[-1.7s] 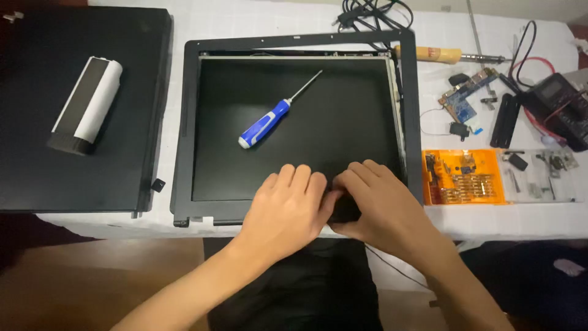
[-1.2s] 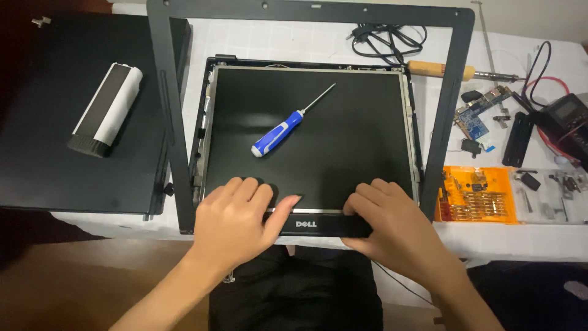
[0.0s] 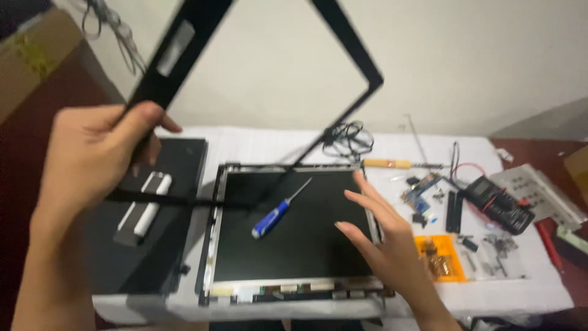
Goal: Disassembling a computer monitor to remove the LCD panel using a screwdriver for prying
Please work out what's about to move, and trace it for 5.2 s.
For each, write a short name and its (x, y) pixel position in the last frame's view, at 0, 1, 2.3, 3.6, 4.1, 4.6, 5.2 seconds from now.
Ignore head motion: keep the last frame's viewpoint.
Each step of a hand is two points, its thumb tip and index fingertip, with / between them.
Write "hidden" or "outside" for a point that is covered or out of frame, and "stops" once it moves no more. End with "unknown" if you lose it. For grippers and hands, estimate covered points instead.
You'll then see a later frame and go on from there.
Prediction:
black plastic screen bezel: (175, 53) (162, 168) (78, 256) (104, 259) (96, 251) (105, 257) (105, 257)
blue and gray screwdriver: (278, 211) (278, 211) (283, 216) (288, 214) (288, 213) (295, 198) (357, 137)
white and dark gray oblong device: (143, 209) (143, 209) (143, 209) (186, 176) (163, 175) stops
left hand: (157, 107)/(174, 136) (222, 184)/(233, 178) (98, 229)/(86, 228) (175, 198)/(166, 190) (214, 217)/(218, 186) (225, 191)/(224, 171) (365, 156)/(362, 155)
right hand: (341, 227)/(345, 194) (339, 149)/(330, 148) (278, 216)/(267, 207) (286, 211)/(280, 206) (288, 210)/(280, 203) (294, 195)/(289, 185) (362, 130)/(363, 121)

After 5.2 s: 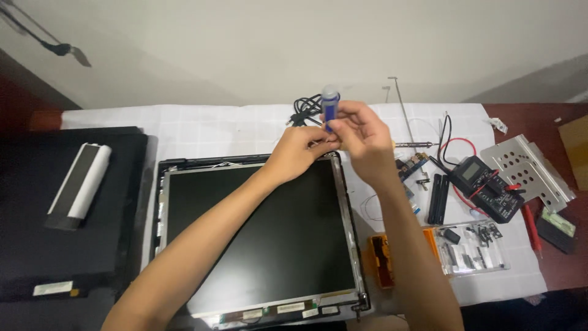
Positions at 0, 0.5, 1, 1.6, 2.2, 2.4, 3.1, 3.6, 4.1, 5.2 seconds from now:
blue and gray screwdriver: (330, 118) (335, 117) (345, 117) (345, 125) (347, 127) (340, 121) (343, 120) (345, 116) (348, 119) (303, 114)
left hand: (339, 148)/(336, 145) (334, 146)/(337, 141) (338, 149)/(342, 140) (328, 150)/(325, 150) (329, 144)/(336, 137) (329, 145)/(329, 140) (344, 147)/(338, 131) (336, 145)/(339, 139) (336, 142)/(339, 138) (326, 126)/(316, 128)
right hand: (334, 121)/(335, 106) (338, 121)/(335, 110) (337, 126)/(341, 114) (327, 135)/(333, 120) (330, 135)/(338, 112) (332, 131)/(336, 120) (335, 129)/(341, 113) (339, 122)/(339, 113) (338, 126)/(341, 113) (331, 157)/(327, 154)

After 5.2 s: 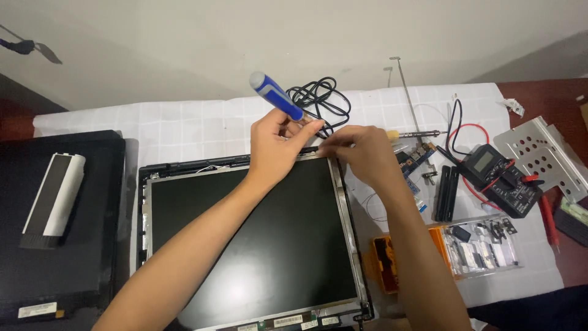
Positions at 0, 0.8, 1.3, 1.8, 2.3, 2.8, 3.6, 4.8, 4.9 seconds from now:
blue and gray screwdriver: (291, 109) (282, 122) (288, 126) (305, 161) (359, 270) (365, 296) (393, 312) (398, 330) outside
left hand: (319, 122)/(308, 124) (315, 119)/(306, 121) (325, 130)/(314, 129) (341, 160)/(337, 153) (383, 307)/(385, 294) (381, 324)/(365, 314) (379, 317)/(377, 300) outside/(380, 316) outside/(370, 323)
right hand: (326, 155)/(321, 152) (323, 150)/(320, 150) (374, 209)/(374, 199) (391, 261)/(392, 248) (377, 302)/(374, 292) (374, 317)/(371, 306) outside/(415, 318) outside outside

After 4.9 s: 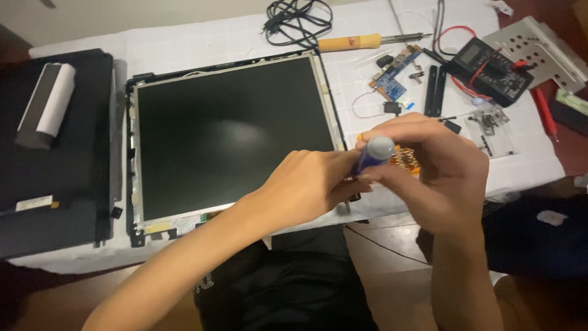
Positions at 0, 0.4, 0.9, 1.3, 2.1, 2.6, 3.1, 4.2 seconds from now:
blue and gray screwdriver: (367, 161) (382, 159) (376, 159) (379, 153) (387, 149) (375, 154) (350, 156) (172, 175)
left hand: (366, 188)/(350, 176) (359, 185)/(367, 181) (368, 182)/(358, 178) (372, 183)/(357, 182) (366, 180)/(393, 147) (369, 182)/(357, 186) (368, 179)/(365, 163) (223, 180)/(212, 185)
right hand: (363, 168)/(375, 140) (413, 150)/(381, 132) (369, 164)/(376, 136) (368, 162)/(376, 119) (361, 163)/(374, 131) (360, 165)/(365, 139) (377, 156)/(366, 132) (354, 190)/(354, 187)

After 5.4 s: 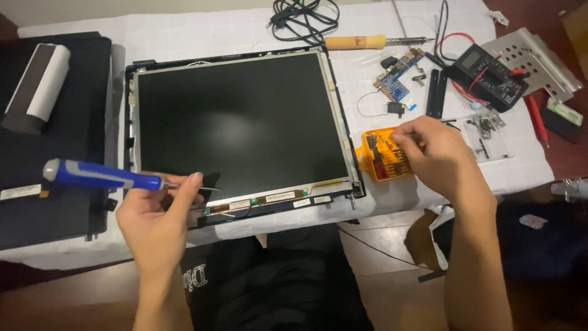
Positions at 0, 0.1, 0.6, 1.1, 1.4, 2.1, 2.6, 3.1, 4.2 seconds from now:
blue and gray screwdriver: (136, 180) (131, 180) (42, 199) (83, 216) (95, 213) (95, 200) (95, 200) (93, 201) (6, 243)
LCD panel with silver rim: (239, 131) (239, 131) (239, 131) (239, 131) (239, 131) (239, 131) (239, 129) (243, 129) (280, 250)
left hand: (197, 176)/(188, 185) (190, 176)/(180, 182) (75, 210)/(78, 206) (94, 245)/(114, 221) (141, 222)/(121, 219) (160, 211)/(120, 215) (157, 212)/(122, 208) (154, 207)/(122, 208) (32, 231)/(55, 226)
right hand: (400, 136)/(396, 143) (402, 136)/(394, 142) (345, 171)/(339, 161) (342, 167)/(332, 157) (348, 198)/(348, 153) (345, 207)/(345, 157) (347, 202)/(349, 158) (377, 176)/(370, 143) (401, 221)/(373, 178)

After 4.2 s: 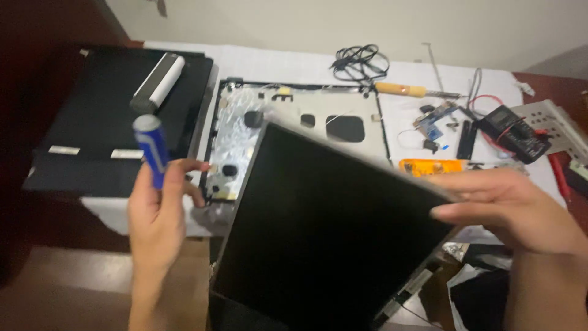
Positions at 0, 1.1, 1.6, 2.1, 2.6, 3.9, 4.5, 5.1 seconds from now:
blue and gray screwdriver: (158, 170) (201, 167) (204, 118) (384, 110) (385, 124) (393, 124) (399, 127) (398, 130)
LCD panel with silver rim: (326, 234) (292, 207) (307, 200) (309, 205) (304, 210) (304, 212) (303, 214) (302, 217)
left hand: (176, 165)/(184, 168) (216, 166)/(219, 182) (213, 129)/(222, 143) (396, 128)/(397, 111) (398, 153)/(396, 133) (392, 159)/(397, 134) (389, 167)/(382, 167) (383, 175)/(368, 174)
right hand: (437, 217)/(414, 184) (348, 194)/(333, 187) (388, 163)/(380, 149) (398, 123)/(398, 96) (381, 126)/(388, 108) (389, 126)/(395, 110) (402, 126)/(390, 117) (375, 148)/(387, 122)

